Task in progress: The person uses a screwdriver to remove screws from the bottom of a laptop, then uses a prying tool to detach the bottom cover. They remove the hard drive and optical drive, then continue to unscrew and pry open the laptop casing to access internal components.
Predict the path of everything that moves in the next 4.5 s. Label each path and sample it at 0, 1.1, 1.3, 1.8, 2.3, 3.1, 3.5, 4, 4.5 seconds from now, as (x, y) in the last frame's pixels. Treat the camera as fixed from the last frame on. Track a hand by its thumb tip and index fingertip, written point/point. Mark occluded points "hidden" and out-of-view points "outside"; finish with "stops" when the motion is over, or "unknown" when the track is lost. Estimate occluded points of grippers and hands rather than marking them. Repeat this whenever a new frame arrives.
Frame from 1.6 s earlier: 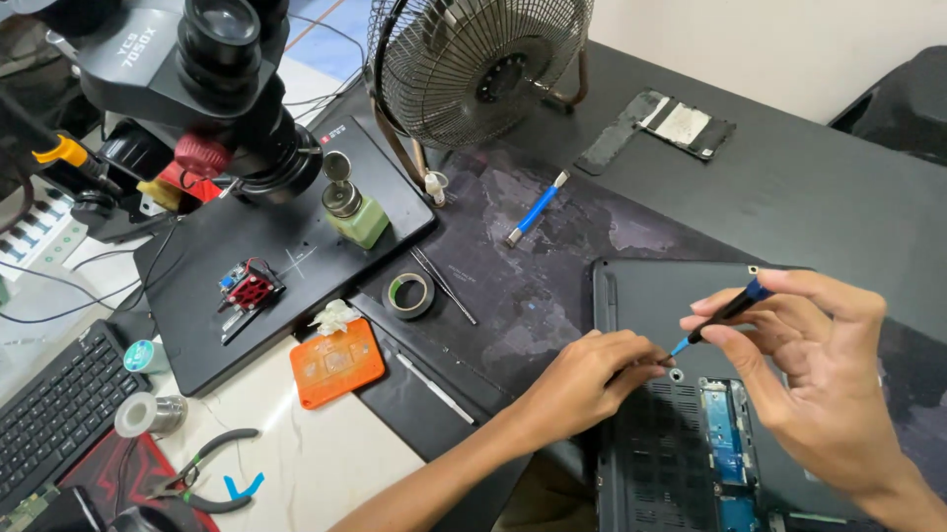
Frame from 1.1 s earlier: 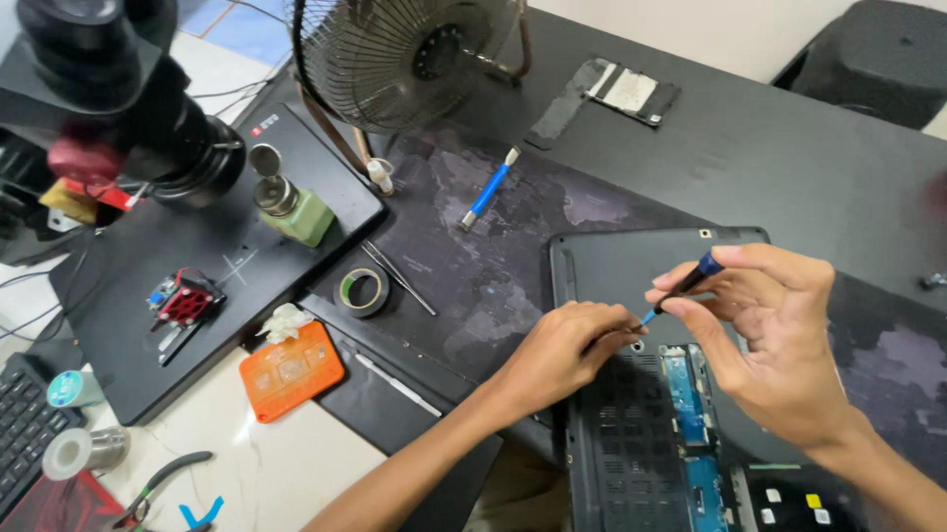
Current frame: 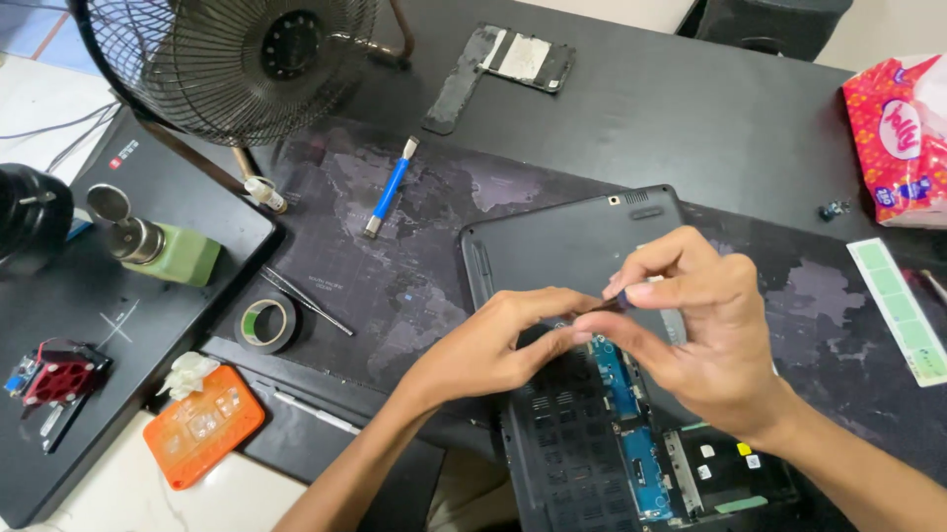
black and blue precision screwdriver: (611, 304) (601, 290) (603, 285) (597, 289) (614, 282) (872, 244) (888, 332) (901, 322) (889, 315)
left hand: (583, 341)/(594, 311) (593, 317)/(581, 285) (580, 324)/(575, 288) (572, 334)/(570, 303) (545, 332)/(550, 309) (583, 292)/(548, 291) (793, 224)/(782, 207) (883, 196)/(886, 185) (825, 183)/(852, 172)
right hand: (599, 326)/(646, 279) (600, 323)/(589, 282) (603, 302)/(583, 277) (604, 310)/(579, 278) (610, 299)/(595, 267) (848, 228)/(838, 189) (880, 277)/(861, 253) (905, 269)/(875, 247) (884, 273)/(886, 240)

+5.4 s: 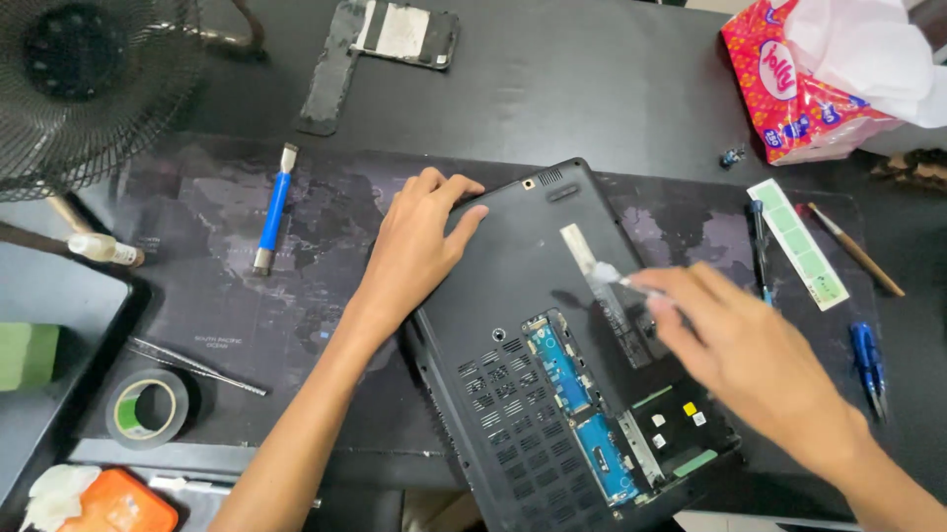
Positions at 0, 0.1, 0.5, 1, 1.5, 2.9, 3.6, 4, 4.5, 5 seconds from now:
black laptop: (559, 355) (559, 355) (559, 355) (559, 355) (559, 355) (559, 355) (559, 355) (559, 355) (544, 351) (439, 315)
metal prying tool: (673, 300) (625, 341) (602, 344) (605, 360) (653, 368) (680, 317) stops
silver optical drive with yellow label: hidden hidden hidden (489, 196) (497, 194) (433, 154) (523, 66) (507, 74) stops
left hand: (481, 212)/(475, 189) (481, 211)/(473, 190) (494, 202)/(468, 192) (497, 205)/(467, 186) (480, 192)/(471, 193) (405, 177)/(384, 167) (424, 211)/(404, 160) (432, 456)/(403, 399) (457, 410)/(435, 368) (425, 205)/(385, 178)
right hand: (657, 314)/(645, 271) (628, 357)/(605, 311) (599, 371)/(575, 318) (592, 378)/(566, 322) (641, 370)/(638, 343) (497, 158)/(490, 135) (578, 65)/(565, 65) (644, 214)/(631, 168) (656, 397)/(667, 355) (517, 473)/(502, 441)

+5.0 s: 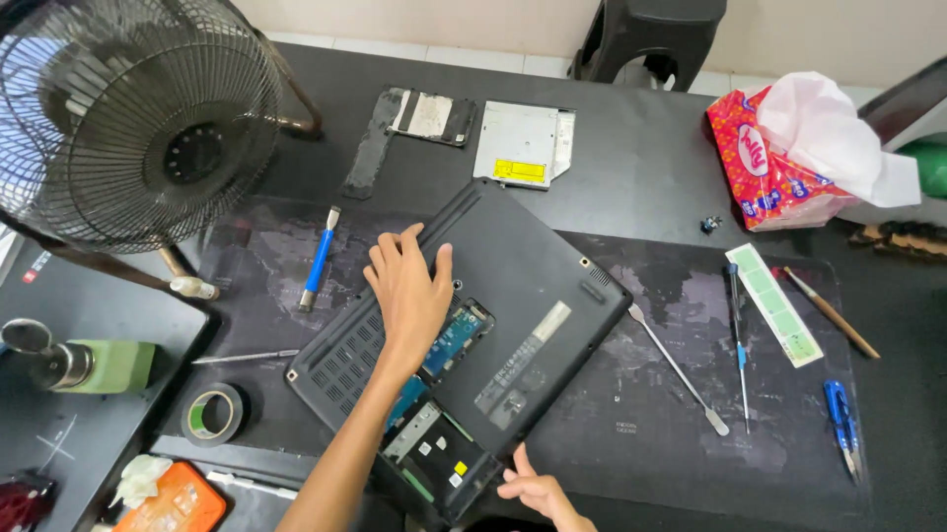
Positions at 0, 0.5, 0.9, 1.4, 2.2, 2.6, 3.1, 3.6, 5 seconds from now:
black laptop: (462, 347) (476, 354) (447, 377) (468, 405) (492, 418) stops
black and blue precision screwdriver: (738, 340) (738, 340) (738, 340) (738, 340) (690, 254) (558, 278) (490, 255) (406, 278) (374, 270)
left hand: (449, 253)/(419, 230) (459, 255)/(424, 233) (455, 284)/(421, 253) (526, 330)/(505, 283) (497, 336)/(470, 299) (491, 336)/(462, 292) (364, 274)/(370, 264) (375, 275)/(383, 271) (417, 310)/(410, 298)
right hand: (528, 506)/(517, 475) (581, 436)/(623, 377) (612, 474)/(622, 440) outside/(626, 494) (708, 259)/(718, 241) (577, 292)/(610, 261) (519, 265)/(554, 232) (434, 297)/(428, 261) (398, 270)/(375, 245)

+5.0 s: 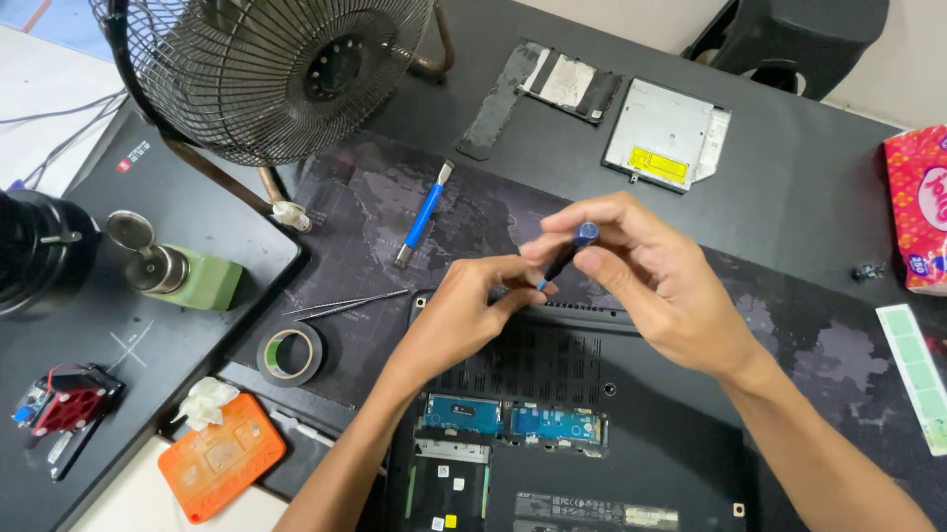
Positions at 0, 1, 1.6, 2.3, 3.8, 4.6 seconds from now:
black laptop: (577, 429) (577, 429) (577, 429) (577, 429) (594, 403) (598, 431)
black and blue precision screwdriver: (562, 259) (560, 275) (647, 237) (651, 318) outside (871, 424)
left hand: (546, 302)/(537, 285) (547, 310)/(526, 286) (522, 293)/(517, 286) (582, 308)/(594, 320) (677, 339)/(689, 303) (435, 359)/(429, 316)
right hand: (575, 261)/(551, 225) (546, 302)/(540, 274) (622, 236)/(630, 187) (618, 331)/(626, 310) outside (827, 412)/(818, 380)

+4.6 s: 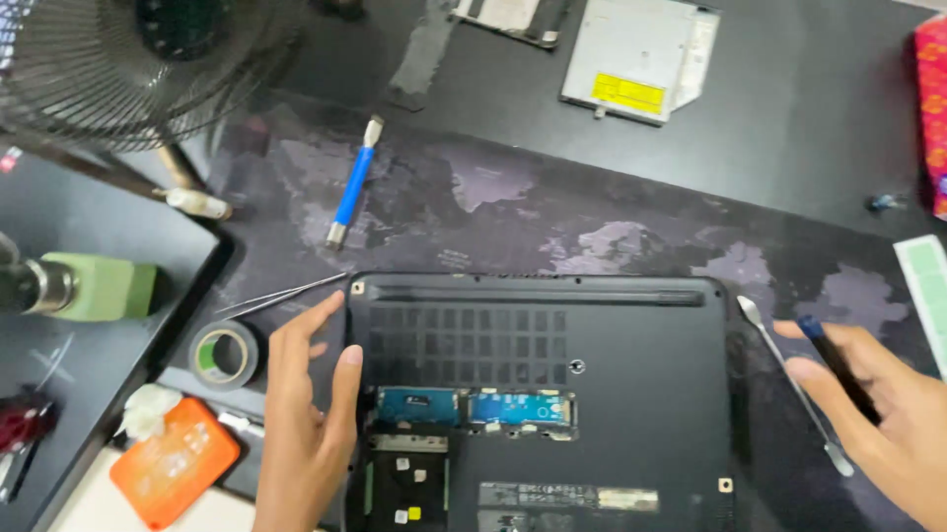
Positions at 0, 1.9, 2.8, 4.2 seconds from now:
black laptop: (540, 414) (623, 391) (518, 352) (538, 338)
black and blue precision screwdriver: (851, 387) (880, 352) (901, 310) (894, 368)
left hand: (352, 351)/(341, 304) (307, 488)/(321, 364) (327, 296)/(326, 244) (330, 445)/(225, 447)
right hand: (806, 368)/(799, 332) (821, 360)/(860, 360) (871, 301)/(889, 262) (734, 319)/(759, 284)

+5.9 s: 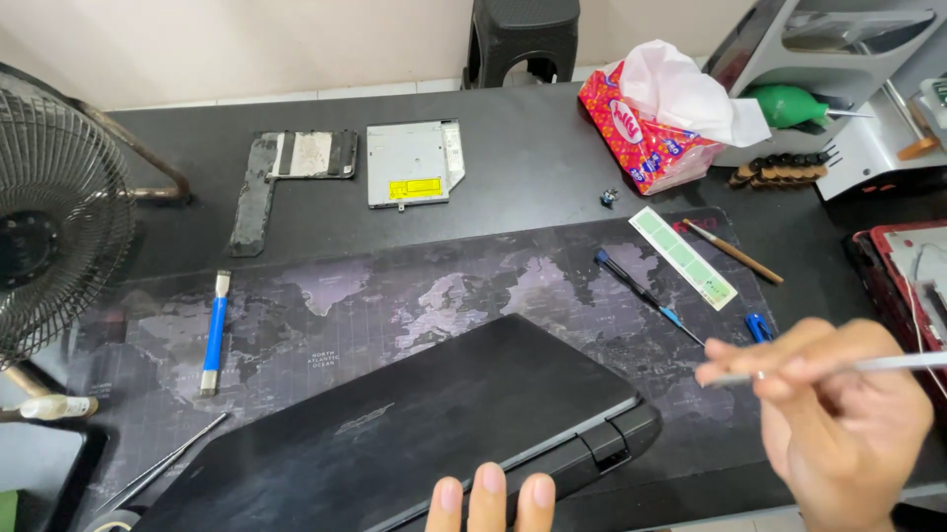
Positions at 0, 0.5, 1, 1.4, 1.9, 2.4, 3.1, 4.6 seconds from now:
black laptop: hidden hidden hidden (379, 489) (393, 338) (391, 331) (395, 294) (406, 352)
metal prying tool: (851, 366) (824, 455) (821, 381) (774, 371) (751, 307) (756, 405) (722, 334) (815, 248)
right hand: (763, 370)/(782, 373) (744, 437)/(771, 418) (748, 396)/(768, 390) (753, 382)/(755, 380) (692, 285)/(695, 299) (634, 355)/(638, 354) (648, 258)/(696, 272) (729, 296)/(756, 290)

